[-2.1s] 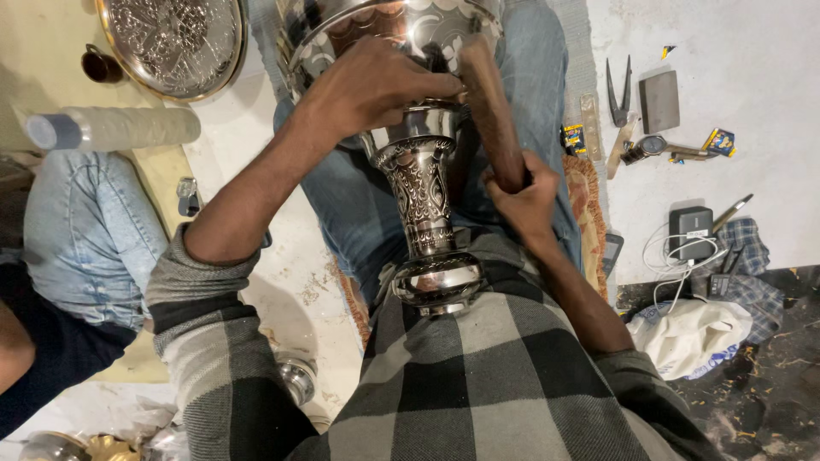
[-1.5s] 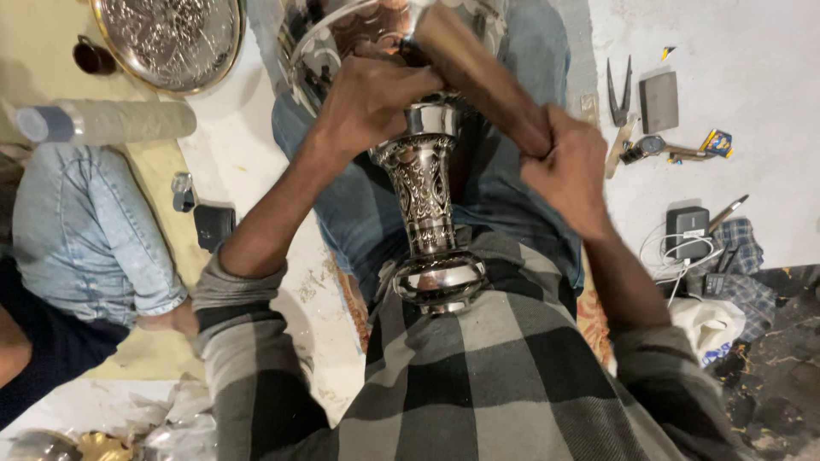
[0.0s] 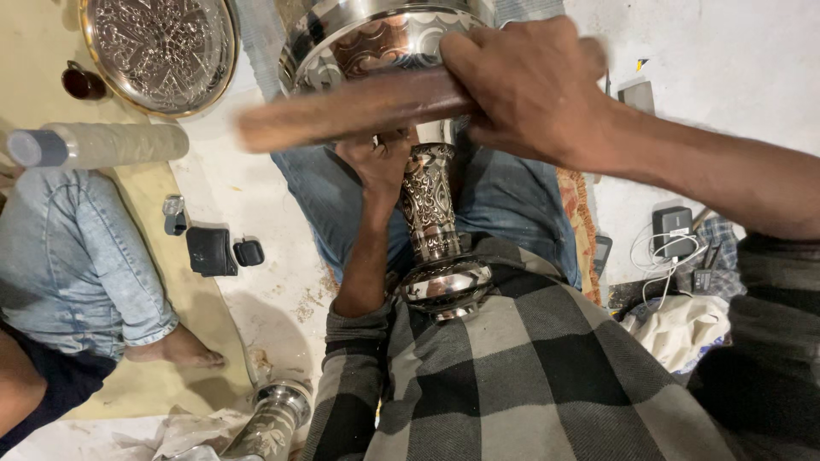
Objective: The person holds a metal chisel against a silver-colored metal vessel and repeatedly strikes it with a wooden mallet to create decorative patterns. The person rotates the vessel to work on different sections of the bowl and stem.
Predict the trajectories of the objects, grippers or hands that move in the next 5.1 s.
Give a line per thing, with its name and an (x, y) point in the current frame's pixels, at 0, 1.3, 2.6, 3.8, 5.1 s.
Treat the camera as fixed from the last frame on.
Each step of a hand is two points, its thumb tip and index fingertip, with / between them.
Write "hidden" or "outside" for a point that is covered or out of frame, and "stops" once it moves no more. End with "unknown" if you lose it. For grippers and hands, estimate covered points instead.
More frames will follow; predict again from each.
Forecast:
wooden mallet stick: (416, 97) (392, 57) (476, 109) (499, 90) (555, 129)
small metal chisel: hidden hidden (415, 75) (432, 84) (373, 115)
left hand: (401, 118)/(396, 121) (378, 115)/(379, 83) (412, 108)/(438, 95) (399, 109)/(429, 88) (384, 114)/(372, 101)
right hand: (482, 107)/(481, 69) (476, 109)/(474, 65) (498, 153)/(515, 140) (504, 140)/(520, 125) (524, 187)/(538, 166)

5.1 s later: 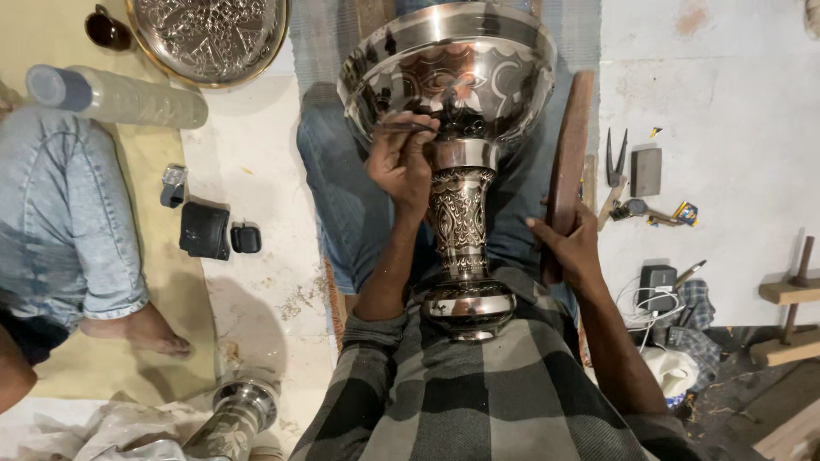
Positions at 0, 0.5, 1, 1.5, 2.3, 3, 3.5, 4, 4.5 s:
wooden mallet stick: (568, 173) (442, 119) (477, 110) (560, 104) (597, 150) (530, 105) (553, 113) (566, 140) (557, 119)
small metal chisel: (407, 125) hidden hidden hidden hidden hidden (442, 98) (483, 124) hidden
left hand: (418, 126)/(410, 112) (429, 127)/(428, 123) (445, 132)/(449, 119) (466, 129)/(481, 110) (464, 126)/(498, 121) (467, 125)/(478, 104) (445, 101)/(449, 80) (473, 110)/(498, 110) (455, 119)/(492, 111)
right hand: (530, 222)/(545, 205) (525, 134)/(523, 106) (512, 129)/(499, 89) (569, 160)/(581, 135) (571, 185)/(587, 178) (580, 153)/(594, 131) (522, 179)/(534, 164) (555, 192)/(577, 190) (595, 158)/(611, 148)

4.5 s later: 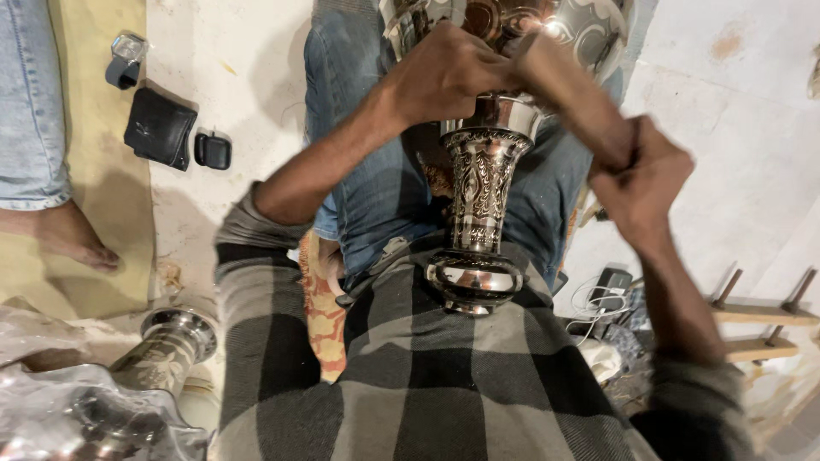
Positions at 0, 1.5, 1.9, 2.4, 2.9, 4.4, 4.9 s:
wooden mallet stick: (583, 105) (503, 46) (517, 44) (529, 36) (543, 33) (578, 157) (595, 139)
small metal chisel: hidden hidden hidden hidden hidden (523, 93) (495, 81)
left hand: (487, 74)/(531, 76) (465, 82)/(471, 71) (476, 86)/(485, 67) (467, 65)/(475, 53) (469, 70)/(474, 56) (506, 71)/(539, 84) (502, 67)/(515, 82)
right hand: (606, 155)/(625, 149) (561, 69)/(575, 29) (585, 76)/(598, 43) (599, 95)/(605, 55) (568, 76)/(566, 14) (532, 184)/(548, 176) (573, 177)/(590, 162)

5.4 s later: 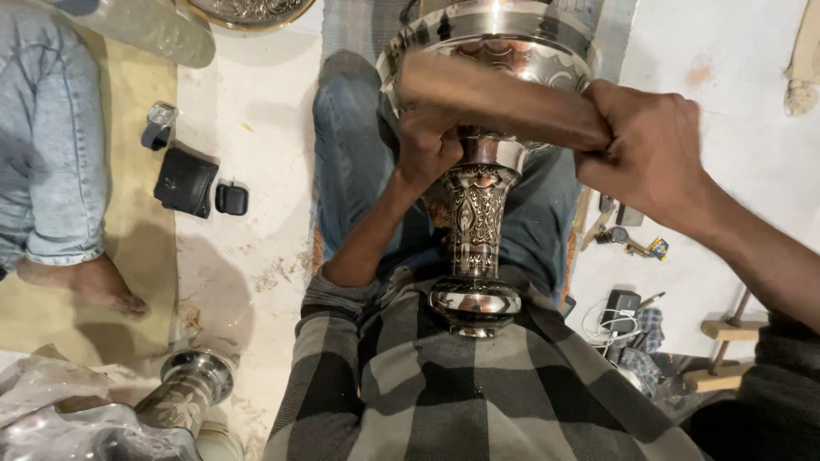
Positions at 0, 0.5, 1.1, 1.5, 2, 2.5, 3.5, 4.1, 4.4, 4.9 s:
wooden mallet stick: (532, 110) (533, 102) (494, 80) (521, 90) (486, 87) (576, 100) (559, 211) (587, 216) (551, 154) (566, 143)
small metal chisel: (457, 113) (431, 103) (454, 111) (458, 102) (464, 89) (470, 75) (511, 150) (509, 139) (510, 122) (500, 111)
left hand: (450, 121)/(469, 106) (448, 103)/(442, 83) (458, 119)/(458, 98) (461, 121)/(462, 112) (470, 126)/(473, 109) (481, 91)/(489, 67) (488, 146)/(501, 151) (478, 126)/(507, 129) (492, 123)/(512, 117) (484, 116)/(497, 108)
right hand: (589, 153)/(598, 121) (582, 152)/(591, 123) (556, 120)/(551, 82) (554, 122)/(555, 70) (550, 120)/(550, 78) (535, 149)/(549, 139) (535, 163)/(550, 168) (535, 178)/(542, 182) (534, 189)/(546, 181) (562, 182)/(585, 173)

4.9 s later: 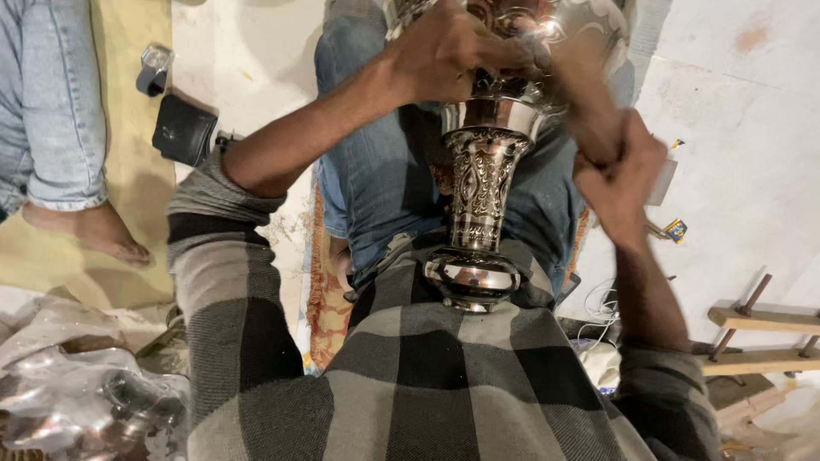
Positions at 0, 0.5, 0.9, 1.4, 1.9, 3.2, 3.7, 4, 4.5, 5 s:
wooden mallet stick: (589, 109) (621, 71) (680, 126) (598, 116) (630, 103) (546, 133) (541, 140) (572, 171) (580, 147) (570, 141)
small metal chisel: (519, 69) (529, 61) (537, 75) (524, 68) (513, 61) (544, 73) (536, 88) (540, 90) (525, 85) (530, 91)
left hand: (501, 73)/(517, 65) (510, 58)/(538, 49) (494, 62)/(542, 67) (501, 70)/(531, 65) (480, 64)/(519, 49) (512, 60)/(548, 62) (505, 74)/(553, 80) (509, 79)/(543, 79) (495, 81)/(531, 79) (499, 77)/(532, 80)
right hand: (580, 153)/(606, 144) (580, 121)/(601, 114) (589, 146)/(599, 153) (613, 154)/(626, 159) (649, 149)/(668, 143) (493, 187)/(511, 177) (513, 185)/(533, 181) (530, 185)/(550, 181) (543, 193)/(559, 185) (550, 190)/(568, 182)

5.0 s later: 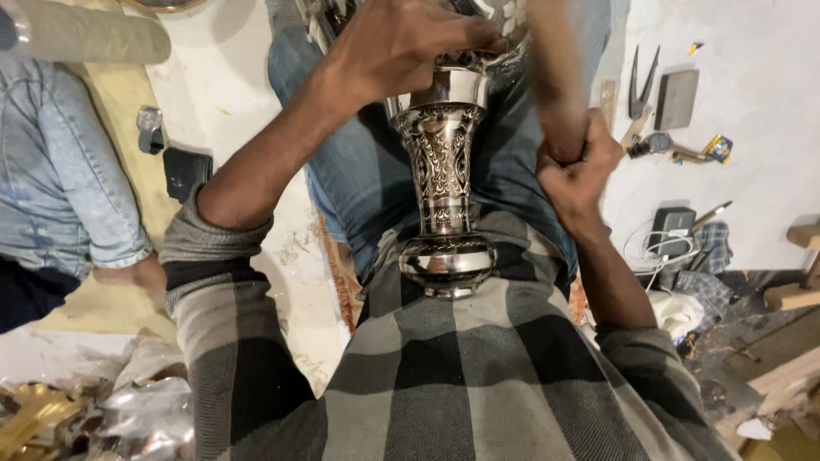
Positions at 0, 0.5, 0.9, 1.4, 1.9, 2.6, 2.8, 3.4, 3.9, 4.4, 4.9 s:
wooden mallet stick: (559, 83) (543, 65) (532, 47) (557, 71) (522, 54) (429, 33) (438, 21) (479, 34) (465, 30) (497, 30) (560, 70)
small metal chisel: (487, 46) (459, 35) (435, 26) (402, 13) (422, 39) hidden hidden hidden hidden hidden (366, 11)
left hand: (452, 41)/(484, 34) (452, 40)/(474, 30) (454, 47)/(468, 31) (424, 33)/(406, 1) (425, 38)/(427, 19) (426, 59)/(420, 53) (431, 66)/(425, 50) (431, 66)/(423, 65) (431, 67)/(435, 44) (433, 71)/(439, 24) (397, 27)/outside
right hand: (550, 142)/(567, 129) (581, 131)/(599, 117) (578, 114)/(600, 93) (507, 148)/(525, 131) (538, 124)/(559, 53) (505, 91)/(428, 16) (534, 63)/(451, 3) (536, 62)/(454, 13) (565, 69)/(500, 8) (557, 68)/outside (521, 150)/(557, 93)

